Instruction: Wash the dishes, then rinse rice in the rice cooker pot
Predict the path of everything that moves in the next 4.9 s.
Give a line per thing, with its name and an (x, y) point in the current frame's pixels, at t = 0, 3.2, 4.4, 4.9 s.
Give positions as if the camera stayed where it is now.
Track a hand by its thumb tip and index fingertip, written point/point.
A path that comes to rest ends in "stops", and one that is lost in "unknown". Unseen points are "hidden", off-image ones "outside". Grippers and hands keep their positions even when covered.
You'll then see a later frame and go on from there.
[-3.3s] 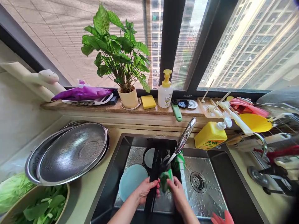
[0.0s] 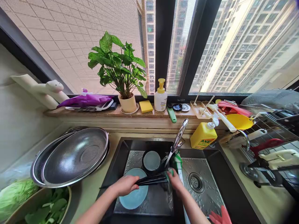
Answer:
bunch of black chopsticks: (146, 180) hidden outside hidden

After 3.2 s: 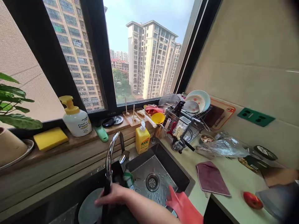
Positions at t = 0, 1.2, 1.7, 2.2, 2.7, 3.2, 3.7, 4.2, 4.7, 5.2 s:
green and white dishcloth: hidden hidden (121, 223) (121, 223) outside outside (90, 223) (107, 194) (109, 199) (111, 188)
light blue plate: outside outside outside outside outside outside outside (67, 220) (72, 213) (63, 223)

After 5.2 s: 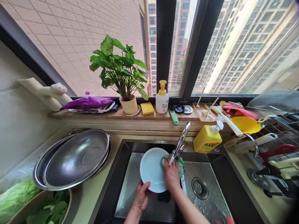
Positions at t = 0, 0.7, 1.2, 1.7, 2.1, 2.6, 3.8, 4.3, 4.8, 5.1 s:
green and white dishcloth: (167, 162) (159, 178) (170, 166) (157, 169) (163, 169) (161, 159) (162, 177) (159, 167) (159, 164) (159, 163)
light blue plate: (156, 170) (165, 173) (157, 172) (159, 171) (155, 168) (155, 174) (167, 172) (162, 173) (158, 178) (162, 187)
left hand: (152, 182)/(149, 172) (148, 179)/(156, 176) (147, 175)/(150, 171) (149, 173)/(154, 171) (147, 172)/(152, 171) (149, 179)/(150, 177) (169, 186)/(170, 176) (164, 184)/(165, 177) (159, 184)/(160, 174) (162, 191)/(164, 178)
right hand: (167, 167)/(163, 158) (152, 178)/(148, 171) (167, 170)/(164, 168) (151, 167)/(147, 164) (162, 173)/(160, 166) (160, 162)/(156, 156) (161, 184)/(159, 172) (157, 172)/(157, 161) unknown

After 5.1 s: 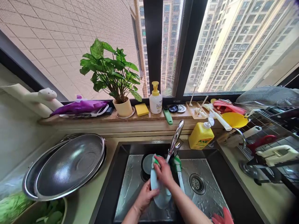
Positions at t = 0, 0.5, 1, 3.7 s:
green and white dishcloth: (156, 162) (173, 163) (150, 163) hidden
light blue plate: (160, 185) (157, 186) (160, 181) (173, 171)
left hand: (160, 189)/(161, 177) (144, 186)/(151, 184) (157, 181)/(160, 178) (163, 163)/(167, 164)
right hand: (156, 165)/(155, 157) (162, 160)/(161, 161) (148, 167)/(145, 161) unknown

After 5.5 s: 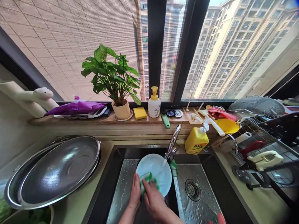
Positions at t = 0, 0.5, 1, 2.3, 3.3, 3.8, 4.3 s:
green and white dishcloth: (149, 182) (162, 169) (149, 162) (158, 160) (174, 173) (171, 173) (171, 171)
light blue plate: (154, 175) (149, 176) (154, 180) (151, 182) (161, 183) (152, 176) (154, 175)
left hand: (136, 172)/(139, 169) (136, 173)/(135, 167) (140, 175)/(138, 169) (138, 174)/(138, 167) (152, 171)/(151, 171) (143, 175)/(144, 174) (150, 179)/(151, 178)
right hand: (147, 193)/(144, 178) (161, 180)/(158, 167) (151, 172)/(146, 160) (156, 162)/(155, 155) (175, 182)/(174, 171) (167, 178)/(167, 174) (169, 178)/(171, 169)

